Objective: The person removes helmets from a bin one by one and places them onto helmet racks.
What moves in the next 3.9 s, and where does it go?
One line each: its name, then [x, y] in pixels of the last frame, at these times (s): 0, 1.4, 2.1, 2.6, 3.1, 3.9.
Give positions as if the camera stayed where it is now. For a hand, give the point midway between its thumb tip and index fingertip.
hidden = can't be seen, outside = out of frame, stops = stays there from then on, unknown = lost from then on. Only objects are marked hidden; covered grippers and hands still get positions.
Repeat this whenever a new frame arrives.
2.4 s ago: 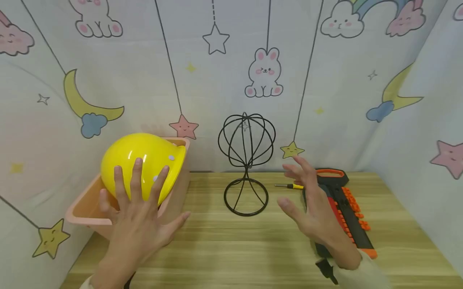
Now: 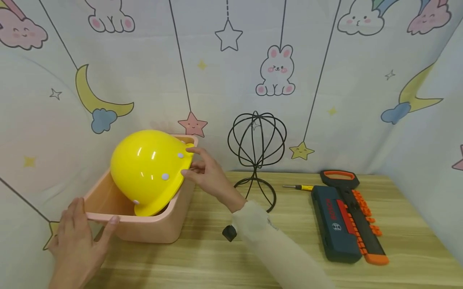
yellow hard hat: [150, 170] [151, 146] [200, 112] [244, 99] [262, 112] [262, 139]
right hand: [180, 160] [194, 141] [255, 119] [289, 111] [299, 127] [294, 154]

